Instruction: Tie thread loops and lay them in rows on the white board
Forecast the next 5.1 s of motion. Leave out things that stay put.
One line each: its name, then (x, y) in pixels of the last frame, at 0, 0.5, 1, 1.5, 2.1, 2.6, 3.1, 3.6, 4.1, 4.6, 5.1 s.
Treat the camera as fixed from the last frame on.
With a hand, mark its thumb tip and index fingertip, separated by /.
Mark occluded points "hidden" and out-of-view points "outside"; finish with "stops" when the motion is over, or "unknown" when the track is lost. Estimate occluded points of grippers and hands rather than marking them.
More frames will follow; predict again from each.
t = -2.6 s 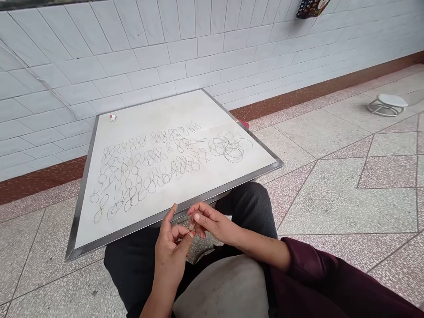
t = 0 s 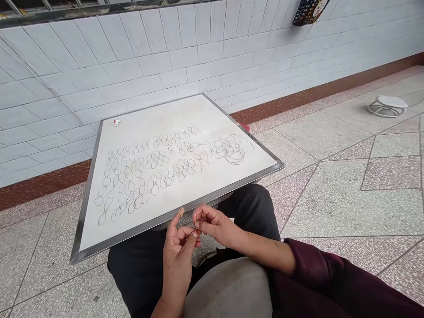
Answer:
thin thread loop: (196, 229) (196, 228) (195, 229) (190, 226) (189, 232) (192, 230) (195, 235) (197, 238) (196, 231) (195, 225) (195, 229)

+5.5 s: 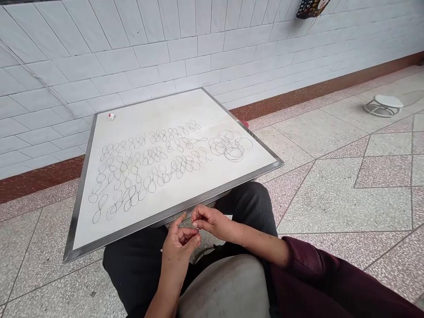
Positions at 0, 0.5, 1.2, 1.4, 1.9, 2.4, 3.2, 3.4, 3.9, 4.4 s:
left hand: (200, 233)/(186, 214) (192, 228)/(185, 216) (194, 231)/(185, 216) (192, 230)/(184, 217) (200, 234)/(186, 216) (190, 223)/(182, 213) (189, 222)/(183, 215) (189, 223)/(182, 217) (186, 228)/(180, 217) (194, 230)/(186, 217)
right hand: (191, 224)/(194, 224) (192, 222)/(196, 221) (192, 228)/(196, 226) (191, 229)/(196, 227) (192, 223)/(195, 223) (190, 236)/(194, 228) (191, 234)/(195, 230) (192, 235)/(195, 230) (192, 230)/(196, 225) (194, 224)/(197, 221)

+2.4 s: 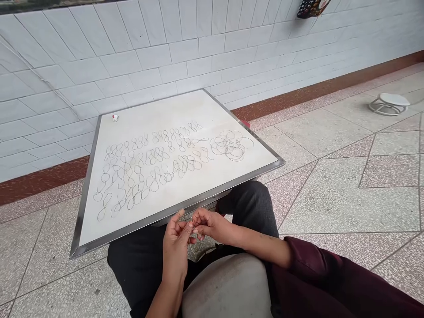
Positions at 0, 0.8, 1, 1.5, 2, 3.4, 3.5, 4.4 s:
thin thread loop: (193, 230) (192, 230) (191, 229) (191, 229) (192, 223) (191, 222) (192, 221) (201, 197)
left hand: (191, 219)/(184, 211) (190, 219)/(184, 212) (190, 220)/(183, 214) (188, 224)/(181, 214) (195, 226)/(187, 215) (197, 226)/(187, 212) (193, 225)/(184, 211) (188, 222)/(182, 212)
right hand: (191, 232)/(195, 225) (193, 230)/(196, 227) (193, 230)/(196, 226) (193, 226)/(197, 222) (195, 220)/(198, 218) (197, 213)/(195, 211) (199, 209)/(197, 208) (210, 188)/(208, 188)

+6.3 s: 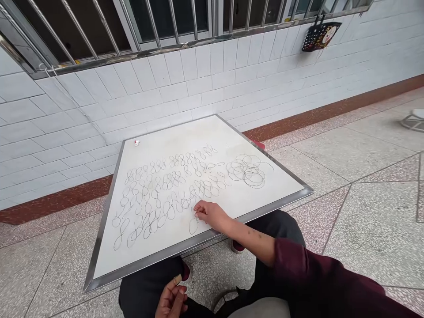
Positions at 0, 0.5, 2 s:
right hand: (197, 215)/(195, 212) (204, 218)/(200, 216) (210, 211)/(200, 208)

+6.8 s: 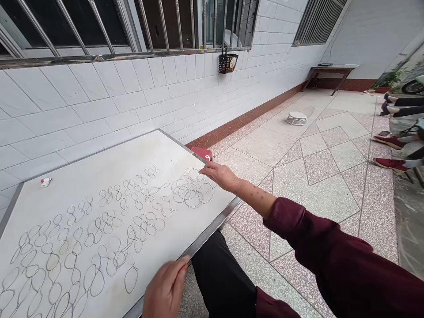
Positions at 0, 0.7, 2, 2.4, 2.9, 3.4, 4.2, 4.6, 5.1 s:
thin thread loop: hidden hidden (197, 201) (197, 206) (192, 243) (165, 301) outside outside outside
left hand: (189, 262)/(198, 251) (208, 213)/(212, 204) (192, 212)/(197, 206) (190, 215)/(193, 209) (171, 256)/(184, 244) outside/(156, 310) outside outside/(157, 309) outside/(154, 307)
right hand: (205, 174)/(199, 174) (206, 171)/(199, 173) (204, 191)/(204, 191) (203, 201)/(203, 202) (195, 232)/(194, 227) (174, 285)/(162, 282) (169, 313)/outside (169, 310)/(150, 317) (168, 314)/outside

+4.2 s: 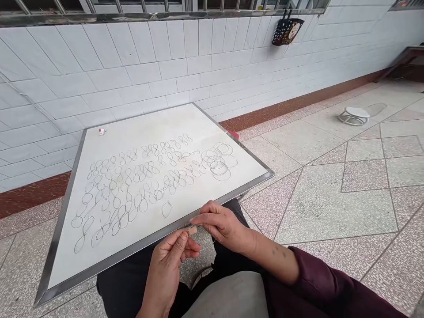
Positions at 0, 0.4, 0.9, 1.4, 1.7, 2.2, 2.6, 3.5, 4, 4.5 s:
thin thread loop: (194, 231) (194, 230) (192, 233) (196, 241) (196, 243) (198, 253) (191, 242) (184, 245) (190, 247) (195, 257)
left hand: (187, 232)/(195, 230) (189, 234)/(191, 222) (189, 235)/(188, 221) (193, 240)/(191, 222) (193, 244)/(190, 223) (191, 243)/(190, 223) (177, 241)/(169, 219) (173, 241)/(155, 221) (184, 244)/(170, 222) (197, 247)/(178, 222)
right hand: (202, 224)/(189, 223) (202, 222)/(191, 221) (201, 224)/(191, 226) (197, 238)/(191, 239) (195, 241)/(193, 242) (193, 242)/(190, 244) (199, 230)/(191, 232) (197, 236)/(181, 225) (196, 252)/(177, 226) (199, 259)/(185, 251)

